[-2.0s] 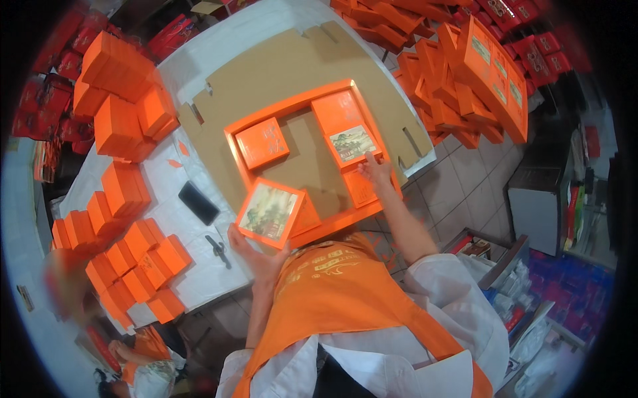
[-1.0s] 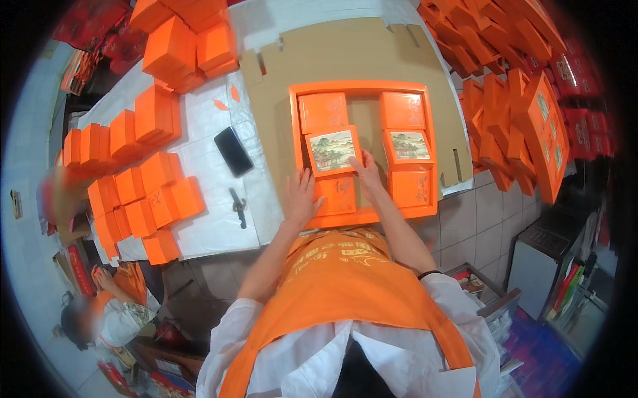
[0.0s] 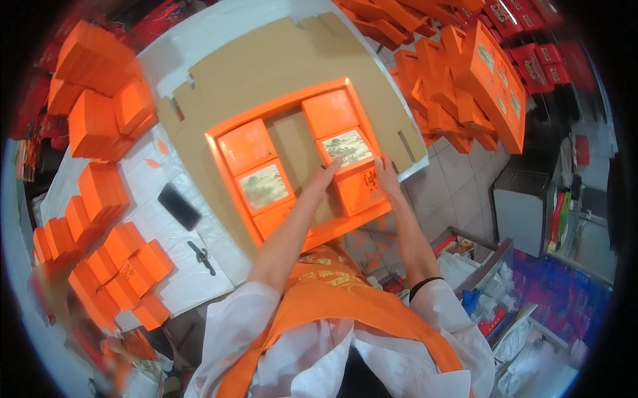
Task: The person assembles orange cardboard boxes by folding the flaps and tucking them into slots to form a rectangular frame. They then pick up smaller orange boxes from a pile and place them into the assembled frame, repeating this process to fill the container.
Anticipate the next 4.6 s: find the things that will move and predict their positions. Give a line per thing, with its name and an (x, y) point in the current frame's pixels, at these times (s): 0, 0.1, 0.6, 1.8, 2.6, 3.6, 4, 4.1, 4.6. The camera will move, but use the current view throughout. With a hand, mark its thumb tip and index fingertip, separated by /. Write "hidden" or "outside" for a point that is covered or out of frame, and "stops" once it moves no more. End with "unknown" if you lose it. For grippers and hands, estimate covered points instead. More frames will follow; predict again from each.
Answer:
long orange box with gold label: hidden hidden hidden (85, 205) (87, 190) (167, 276) (203, 301) (234, 277) (304, 165)
long orange box with gold label: hidden hidden hidden (96, 214) (99, 197) (177, 291) (207, 313) (235, 296) (259, 265)
left hand: (338, 161)/(327, 166) (338, 158)/(331, 164) (335, 156)/(325, 159) (161, 243)/(155, 237) (114, 205)/(120, 202) (157, 286)/(165, 267) (203, 300)/(209, 281) (219, 288)/(224, 268) (232, 260)/(243, 249)
right hand: (377, 158)/(383, 150) (377, 158)/(379, 150) (371, 162)/(380, 154) (292, 139)/(302, 124) (106, 180)/(119, 165) (217, 256)/(215, 255) (258, 296)/(252, 264) (276, 288)/(278, 248) (327, 170)/(325, 165)

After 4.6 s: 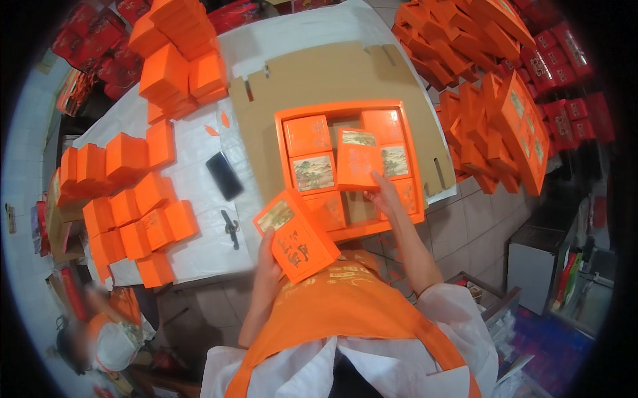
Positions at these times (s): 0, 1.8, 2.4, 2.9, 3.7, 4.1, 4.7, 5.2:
long orange box with gold label: (358, 159) (344, 184) (351, 138) stops
long orange box with gold label: (296, 236) (271, 233) (273, 234) (283, 226) (366, 204) (372, 213) (356, 188) (355, 191)
left hand: (269, 228)/(281, 222) (244, 230)/(254, 219) (245, 232)/(256, 220) (261, 219)/(268, 209) (350, 210)/(342, 204) (358, 223)/(346, 205) (355, 203)/(333, 192) (350, 221)/(338, 193)
right hand: (373, 172)/(371, 171) (361, 199)/(356, 194) (375, 147)/(370, 147) (360, 161)/(355, 165) (386, 220)/(382, 211) (408, 191)/(409, 178) (375, 203)/(378, 195) (371, 215)/(381, 195)

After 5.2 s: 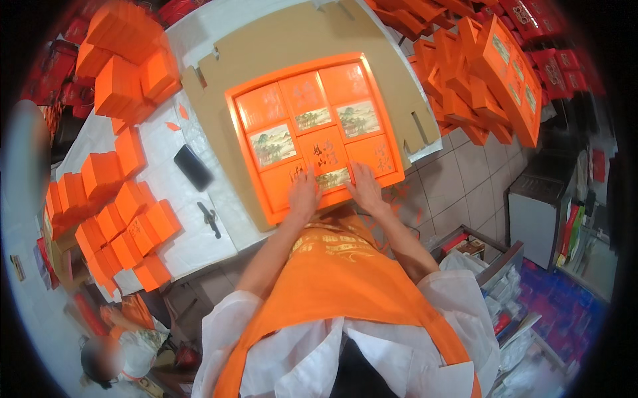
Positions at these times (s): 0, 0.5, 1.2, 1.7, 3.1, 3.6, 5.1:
orange gift tray: (315, 135) (315, 132) (318, 129) outside hidden hidden hidden
square orange box with landscape picture: (273, 145) (273, 145) (266, 138) outside hidden hidden hidden
square orange box with landscape picture: (358, 119) (358, 119) (365, 108) outside hidden hidden hidden
square orange box with calligraphy: (371, 156) (371, 156) (379, 152) (523, 24) hidden hidden hidden
long orange box with gold label: (306, 101) (306, 101) (308, 90) outside hidden hidden hidden
long orange box with gold label: (325, 159) (327, 161) (326, 157) (467, 2) hidden hidden hidden
foldable orange and brown cardboard tray: (289, 42) (289, 42) (289, 42) (289, 42) (311, 96) (296, 96) (345, 108)
left hand: (324, 192)/(307, 165) (300, 161)/(282, 140) (265, 213)/(245, 195) outside (258, 187)/(240, 193) (248, 184)/(242, 187) (290, 182)/(268, 174)
right hand: (347, 183)/(354, 160) (375, 158)/(391, 139) (401, 169)/(406, 159) (522, 65)/(514, 60) (409, 96)/(414, 88) (422, 91)/(421, 91) (403, 126)/(406, 112)

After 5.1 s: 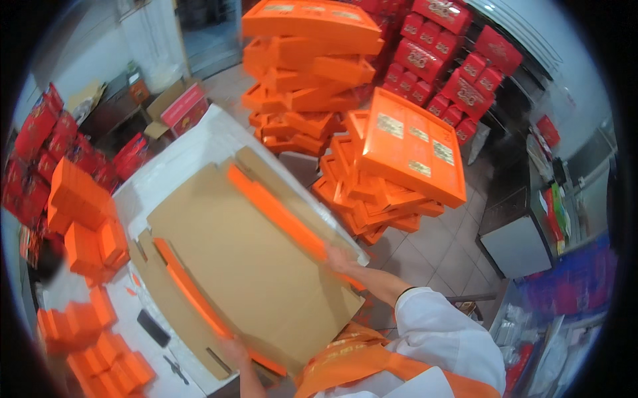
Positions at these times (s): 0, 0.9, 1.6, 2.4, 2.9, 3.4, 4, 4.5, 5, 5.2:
foldable orange and brown cardboard tray: (261, 264) (260, 282) (261, 274) (265, 281) (265, 282) (266, 283) (259, 275) (270, 261) stops
left hand: (235, 335)/(215, 330) (254, 363)/(245, 353) (268, 347)/(264, 340) (268, 353)/(262, 340) (270, 367)/(268, 354) (278, 375)/(273, 354) (262, 348)/(245, 337) (282, 334)/(267, 313) (279, 338)/(267, 330) (272, 340)/(260, 335)
right hand: (325, 259)/(326, 243) (362, 261)/(339, 265) (332, 282)/(331, 279) (341, 288)/(333, 285) (344, 291)/(327, 287) (345, 290)/(327, 285) (338, 285)/(334, 288) (332, 277)/(333, 277) (340, 307)/(337, 297) (344, 306)/(340, 292)

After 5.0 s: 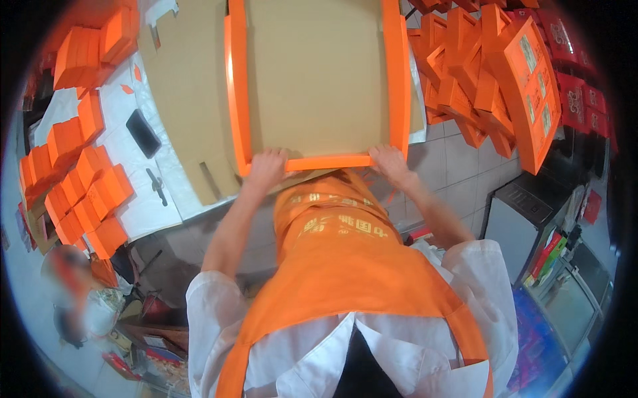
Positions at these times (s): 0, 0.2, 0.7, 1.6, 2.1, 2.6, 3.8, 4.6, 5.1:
foldable orange and brown cardboard tray: (319, 80) (317, 77) (293, 94) (289, 123) (295, 125) (295, 120) (288, 124) (297, 128) (286, 122)
left hand: (291, 173)/(281, 160) (281, 174)/(271, 163) (269, 217)/(263, 198) (218, 80)/(214, 85) (214, 86)/(202, 84) (220, 82)/(198, 86) (213, 103)/(213, 85) (216, 89)/(218, 73) (247, 200)/(237, 192)
right hand: (372, 168)/(375, 155) (376, 169)/(380, 152) (375, 186)/(371, 165) (351, 42)/(350, 52) (358, 42)/(353, 49) (344, 46)/(361, 25) (358, 68)/(345, 49) (349, 53)/(347, 32) (376, 154)/(383, 141)

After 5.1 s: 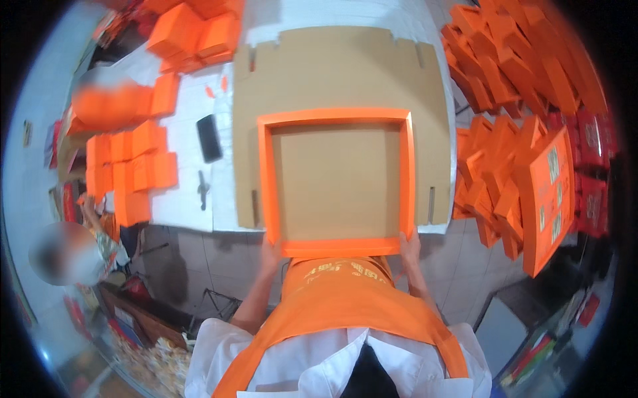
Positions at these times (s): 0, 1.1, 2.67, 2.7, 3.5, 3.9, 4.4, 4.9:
foldable orange and brown cardboard tray: (337, 184) (323, 168) stops
small square orange box: (132, 206) (116, 214) (270, 162) (291, 162) (324, 176) (366, 142) (362, 122) (362, 122)
small square orange box: hidden (138, 212) (244, 162) (265, 160) (283, 158) (285, 152) (285, 151) (273, 137)
plain small orange box: hidden (142, 213) (210, 185) stops
left hand: (280, 238)/(273, 228) (121, 213)/(119, 215) (258, 176)/(237, 154) (270, 175)/(247, 151) (295, 187)/(300, 176) (286, 193)/(289, 187) (293, 176)/(293, 159) (292, 154)/(304, 145)
right hand: (401, 233)/(410, 223) (179, 195)/(185, 192) (289, 161)/(279, 164) (295, 161)/(285, 165) (334, 186)/(341, 184) (362, 155)/(358, 155) (349, 174)/(351, 158) (350, 177)/(351, 160)

